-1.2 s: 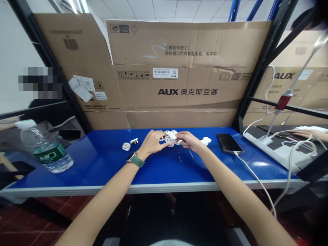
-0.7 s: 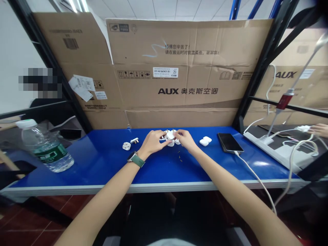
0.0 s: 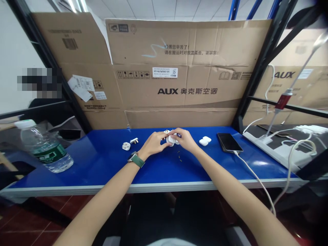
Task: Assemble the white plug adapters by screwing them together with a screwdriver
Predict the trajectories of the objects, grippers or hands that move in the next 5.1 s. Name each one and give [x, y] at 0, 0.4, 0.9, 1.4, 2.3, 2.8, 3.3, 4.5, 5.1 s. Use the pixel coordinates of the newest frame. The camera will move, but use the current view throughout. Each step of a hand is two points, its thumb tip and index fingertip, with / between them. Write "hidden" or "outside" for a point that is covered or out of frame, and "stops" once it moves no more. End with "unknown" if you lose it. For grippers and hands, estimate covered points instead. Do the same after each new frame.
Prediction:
small screwdriver: [176, 137] [177, 137] [177, 136] [177, 138] [178, 141] [175, 144] [174, 144] [172, 142] [172, 142]
white plug adapter base: [171, 139] [168, 138] [168, 138] [169, 138] [168, 149] [170, 150] stops
white plug adapter cover: [171, 138] [168, 137] [168, 136] [169, 137] [168, 152] [170, 152] stops
left hand: [172, 144]/[171, 139] [171, 141]/[170, 138] [171, 140]/[169, 138] [170, 138]/[167, 139] [164, 147]/[169, 145] [171, 156]/[171, 148] stops
right hand: [173, 135]/[169, 134] [171, 137]/[167, 134] [171, 138]/[167, 135] [172, 140]/[166, 137] [177, 145]/[174, 147] [172, 147]/[170, 148] [172, 149]/[170, 149] [176, 126]/[180, 134] [174, 127]/[177, 134]

